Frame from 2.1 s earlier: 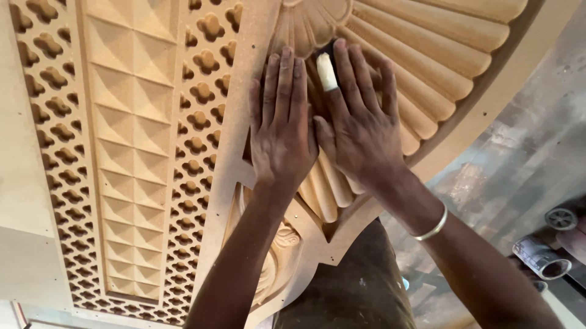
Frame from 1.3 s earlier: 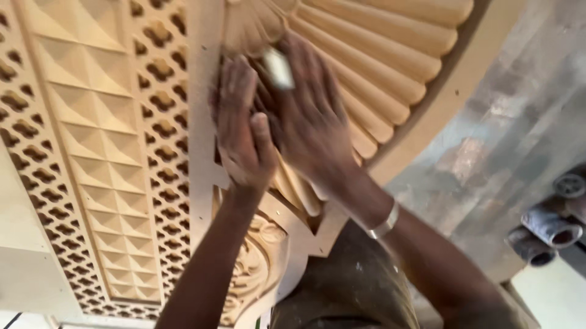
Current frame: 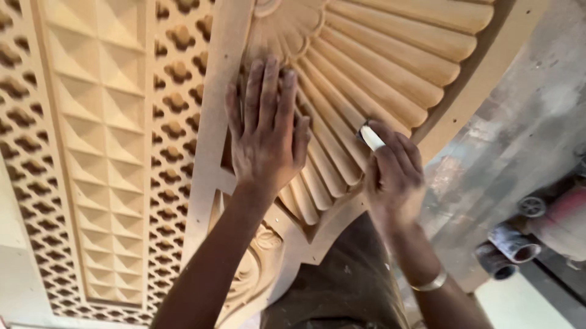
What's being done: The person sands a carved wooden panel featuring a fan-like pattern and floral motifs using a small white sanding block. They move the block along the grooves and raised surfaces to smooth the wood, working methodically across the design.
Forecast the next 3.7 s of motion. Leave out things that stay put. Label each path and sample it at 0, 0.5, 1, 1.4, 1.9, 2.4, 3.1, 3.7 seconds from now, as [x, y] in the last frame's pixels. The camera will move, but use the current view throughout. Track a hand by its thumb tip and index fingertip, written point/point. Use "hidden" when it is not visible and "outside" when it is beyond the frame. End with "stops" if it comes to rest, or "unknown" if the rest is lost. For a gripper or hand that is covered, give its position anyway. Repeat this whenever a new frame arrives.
small dark folded sandpaper piece: [363, 131] [314, 89] [281, 67] [344, 130] hidden hidden [282, 129] [269, 151]
left hand: [303, 109]/[286, 66] [293, 107]/[273, 65] [279, 108]/[257, 66] [347, 158]/[311, 125] [284, 209]/[260, 207] [279, 210]/[255, 211] [280, 207]/[264, 205] [285, 209]/[273, 202]
right hand: [357, 121]/[352, 110] [338, 111]/[327, 97] [316, 98]/[308, 88] [367, 136]/[367, 140] [317, 156]/[314, 159] [314, 156]/[313, 159] [295, 137]/[296, 135] [275, 160]/[280, 160]

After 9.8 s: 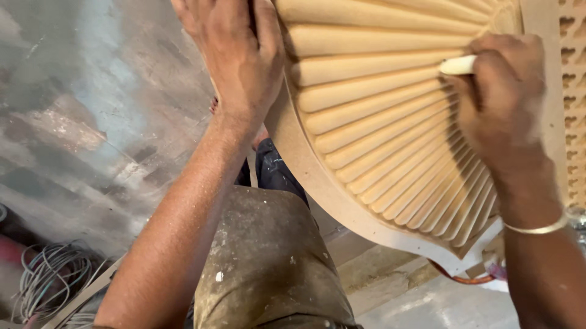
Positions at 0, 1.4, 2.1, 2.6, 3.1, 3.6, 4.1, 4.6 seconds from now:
small dark folded sandpaper piece: [446, 76] hidden hidden hidden hidden [480, 154] [428, 193] [393, 154]
right hand: [412, 78]/[421, 67] [324, 102]/[328, 104] [316, 106]/[324, 103] [359, 102]/[360, 99] [424, 92]/[420, 90] [459, 154]/[469, 148] [425, 192]/[416, 180] [495, 174]/[511, 163]

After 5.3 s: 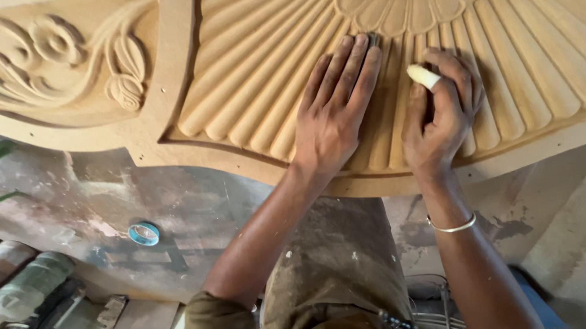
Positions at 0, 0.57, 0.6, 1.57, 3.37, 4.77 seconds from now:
small dark folded sandpaper piece: [372, 40] hidden hidden hidden [261, 166] [258, 146]
left hand: [337, 121]/[358, 82] [347, 134]/[358, 98] [348, 130]/[360, 94] [318, 153]/[329, 118] unknown
right hand: [420, 86]/[418, 80] [410, 90]/[410, 80] [410, 90]/[410, 80] [383, 96]/[385, 86] [273, 169]/[274, 165] [269, 163]/[264, 157]

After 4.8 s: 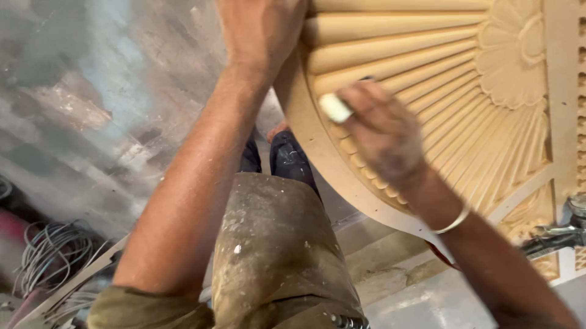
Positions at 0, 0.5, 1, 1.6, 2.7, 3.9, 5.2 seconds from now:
small dark folded sandpaper piece: [364, 83] [440, 76] [348, 74] hidden hidden hidden [477, 44]
right hand: [354, 109]/[358, 99] [391, 91]/[392, 81] [356, 95]/[346, 88] [408, 102]/[399, 92] [486, 130]/[503, 117] [518, 104]/[540, 90] outside

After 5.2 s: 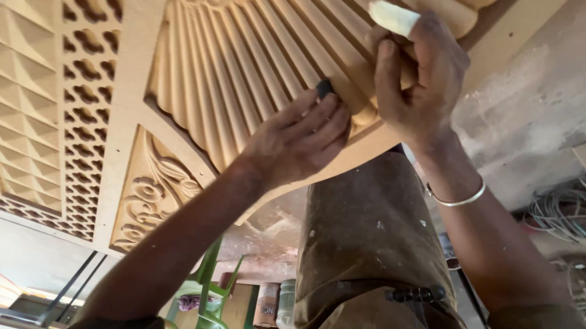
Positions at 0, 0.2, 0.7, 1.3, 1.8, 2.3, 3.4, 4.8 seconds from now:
small dark folded sandpaper piece: [323, 89] [320, 94] [302, 52] [331, 103] [319, 106] hidden [321, 69] [368, 120]
left hand: [313, 133]/[335, 129] [311, 129]/[342, 122] [338, 100]/[355, 84] [306, 152]/[333, 144] [315, 147]/[339, 144] [329, 149]/[349, 143] [317, 82]/[336, 78] [354, 109]/[357, 87]
right hand: [381, 26]/[376, 7] [374, 33]/[373, 35] [380, 26]/[373, 44] [381, 26]/[389, 53] [398, 24]/[396, 42] [404, 22]/[398, 33] [424, 17]/[415, 29] [387, 126]/[388, 114]

